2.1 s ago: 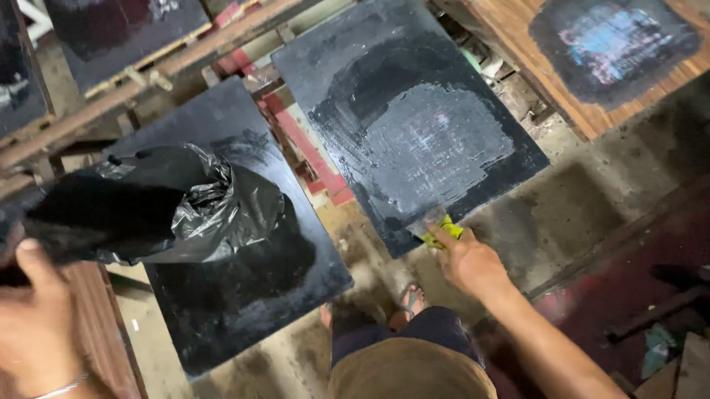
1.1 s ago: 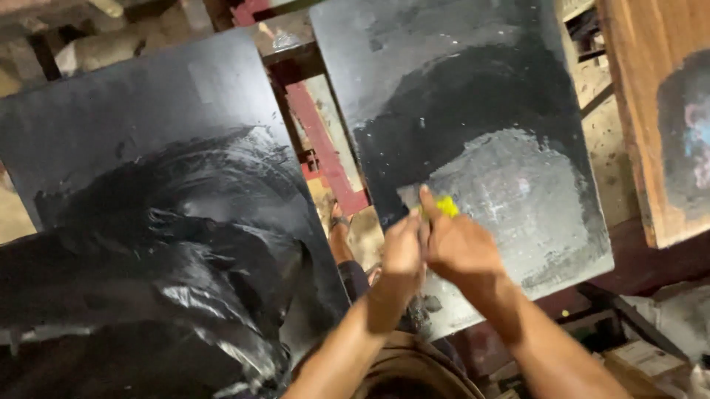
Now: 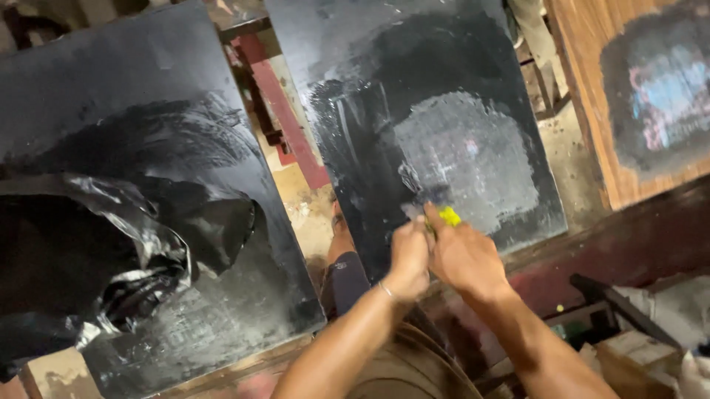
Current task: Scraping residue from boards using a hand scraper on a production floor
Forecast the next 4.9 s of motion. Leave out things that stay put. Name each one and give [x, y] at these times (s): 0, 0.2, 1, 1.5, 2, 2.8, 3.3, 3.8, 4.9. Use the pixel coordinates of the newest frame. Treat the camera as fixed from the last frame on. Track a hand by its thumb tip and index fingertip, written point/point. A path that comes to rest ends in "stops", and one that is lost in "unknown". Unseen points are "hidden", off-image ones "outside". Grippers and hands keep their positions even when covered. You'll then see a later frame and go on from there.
hand scraper with yellow grip: [433, 216] [409, 149] [491, 247] [481, 232] [417, 115] [531, 247] [484, 162] [452, 121] [550, 192]
left hand: [420, 219]/[434, 235] [401, 155]/[414, 166] [440, 211]/[429, 239] [463, 232]/[477, 244] [400, 121]/[412, 127] [499, 249]/[509, 272] [467, 172]/[482, 184] [427, 114]/[428, 117] [537, 215]/[536, 213]
right hand: [426, 238]/[428, 216] [405, 173]/[416, 167] [492, 277]/[484, 242] [476, 250]/[475, 225] [411, 133]/[415, 119] [528, 277]/[521, 239] [487, 180]/[481, 157] [458, 135]/[448, 106] [548, 218]/[539, 194]

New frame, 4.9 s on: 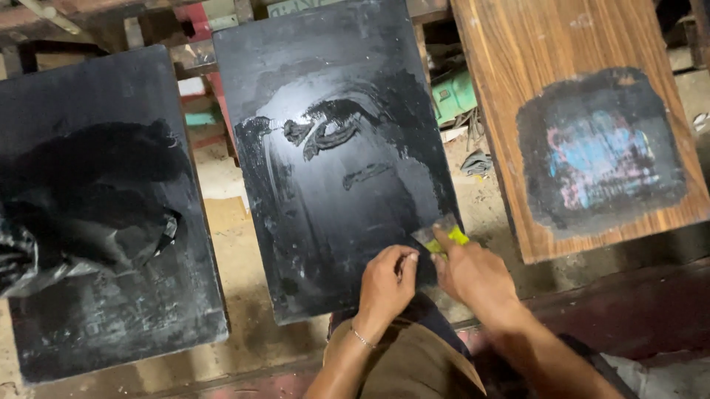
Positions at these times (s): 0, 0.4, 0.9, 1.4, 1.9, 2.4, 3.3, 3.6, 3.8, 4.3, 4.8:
hand scraper with yellow grip: [442, 237] [368, 126] [361, 126] [438, 151] [458, 218] [332, 133] [275, 161] outside outside [251, 192] [350, 260]
clump of dark gray residue: [324, 131] [324, 131] [324, 131] [324, 131] [324, 131] [317, 141] [277, 124] outside outside hidden hidden
left hand: [415, 258]/[419, 256] [316, 179]/[317, 171] [352, 97]/[353, 97] [345, 133]/[350, 126] [301, 141]/[301, 127] [259, 129]/[260, 107] [254, 144]/[238, 116] outside outside outside [124, 293]/[137, 273]
right hand: [433, 262]/[436, 239] [370, 143]/[364, 129] [371, 148]/[360, 115] [433, 176]/[445, 137] [452, 234]/[451, 212] [337, 153]/[326, 141] [295, 192]/[287, 142] outside outside [261, 228]/[249, 172] [348, 285]/[341, 256]

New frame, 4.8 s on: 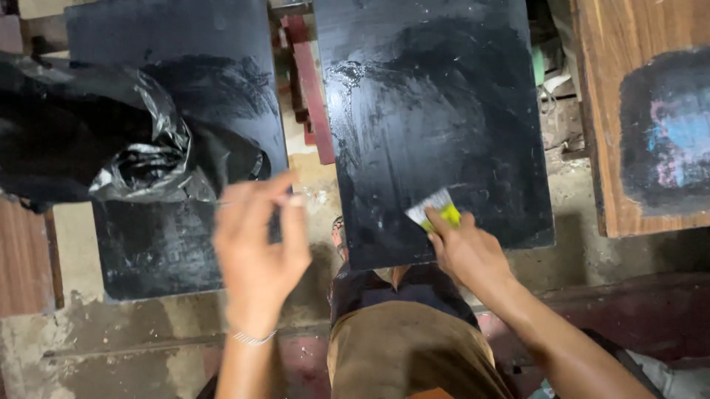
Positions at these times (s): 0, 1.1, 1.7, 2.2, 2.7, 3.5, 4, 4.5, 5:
hand scraper with yellow grip: [437, 214] [348, 164] [381, 182] [388, 131] [374, 126] [418, 167] [442, 232] [449, 213] [458, 200]
left hand: [290, 197]/[297, 180] [263, 230]/[280, 214] [271, 239]/[284, 222] [276, 237]/[290, 222] [261, 233]/[272, 219] [274, 222]/[286, 207] [266, 245]/[278, 231] [282, 281]/[288, 264] [319, 287]/[325, 272]
right hand: [434, 238]/[427, 209] [335, 179]/[345, 166] [372, 205]/[375, 171] [376, 143]/[388, 122] [366, 138]/[373, 129] [402, 178]/[408, 155] [427, 243]/[441, 212] [441, 224]/[443, 205] [449, 217]/[452, 194]

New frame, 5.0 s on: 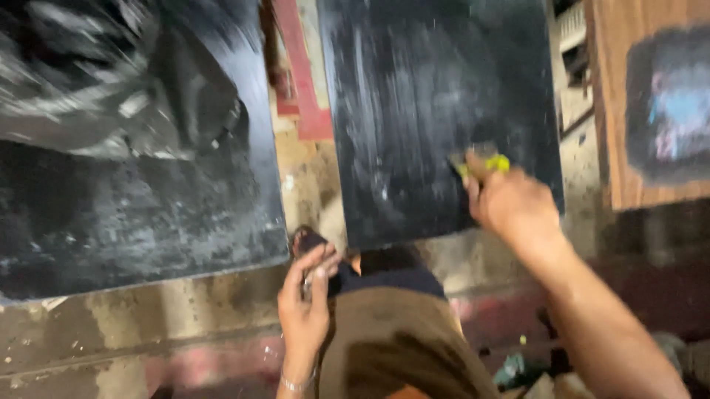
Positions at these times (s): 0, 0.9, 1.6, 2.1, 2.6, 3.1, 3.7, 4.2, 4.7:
hand scraper with yellow grip: [478, 165] [413, 205] [413, 228] [513, 216] [523, 194] [506, 134] [455, 2] [537, 66] outside
left hand: [319, 269]/[323, 251] [334, 271]/[338, 253] [321, 286]/[325, 263] [329, 260]/[337, 245] [354, 248]/[356, 230] [363, 201]/[367, 185] [366, 60]/[371, 53] [316, 14]/outside outside
right hand: [469, 184]/[469, 160] [410, 227]/[404, 198] [410, 262]/[400, 226] [504, 236]/[495, 203] [512, 207]/[502, 184] [491, 156]/[478, 130] [450, 14]/[444, 0] [536, 84]/[527, 65] outside

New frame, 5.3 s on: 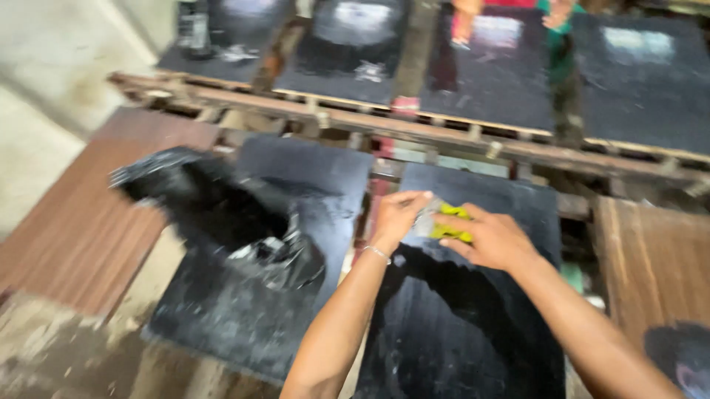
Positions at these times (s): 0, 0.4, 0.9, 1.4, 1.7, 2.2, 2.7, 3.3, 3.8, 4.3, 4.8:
hand scraper with yellow grip: [443, 221] [268, 160] [259, 139] [436, 259] [500, 328] [535, 360] [551, 371] outside [536, 276] [552, 288] [446, 220]
left hand: [432, 194]/[428, 194] [244, 126]/[241, 117] [222, 186]/[229, 182] [242, 195]/[238, 196] [236, 206]/[225, 206] [216, 204]/[228, 207] [235, 214]/[221, 216] [216, 215]/[230, 196] unknown
right hand: [444, 245]/[434, 221] [278, 195]/[258, 164] [255, 171]/[244, 128] [417, 285]/[425, 243] [482, 348]/[503, 310] [520, 378]/[542, 340] [537, 393]/[562, 352] outside [538, 287]/[537, 280] [547, 296]/[549, 287] [450, 235]/[439, 224]

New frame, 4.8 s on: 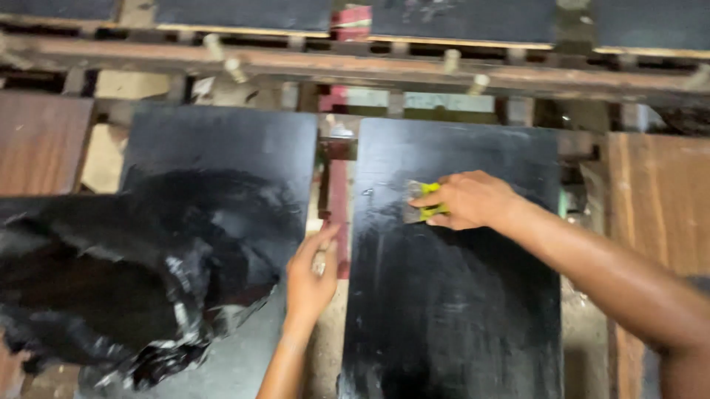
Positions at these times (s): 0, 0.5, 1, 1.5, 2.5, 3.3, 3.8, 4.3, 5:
hand scraper with yellow grip: [423, 202] [374, 201] [215, 277] [291, 315] outside [424, 368] [479, 338] [488, 339] [483, 327]
left hand: [332, 244]/[338, 225] [351, 175]/[351, 178] [165, 251]/[166, 231] [86, 285]/[91, 288] [107, 264]/[101, 253] [41, 291]/[48, 267] outside outside outside
right hand: [430, 224]/[414, 207] [377, 227]/[361, 203] [250, 324]/[192, 284] [292, 360]/[267, 285] outside [416, 397]/[421, 360] [470, 353]/[478, 328] [478, 355]/[482, 332] [479, 343]/[483, 318]

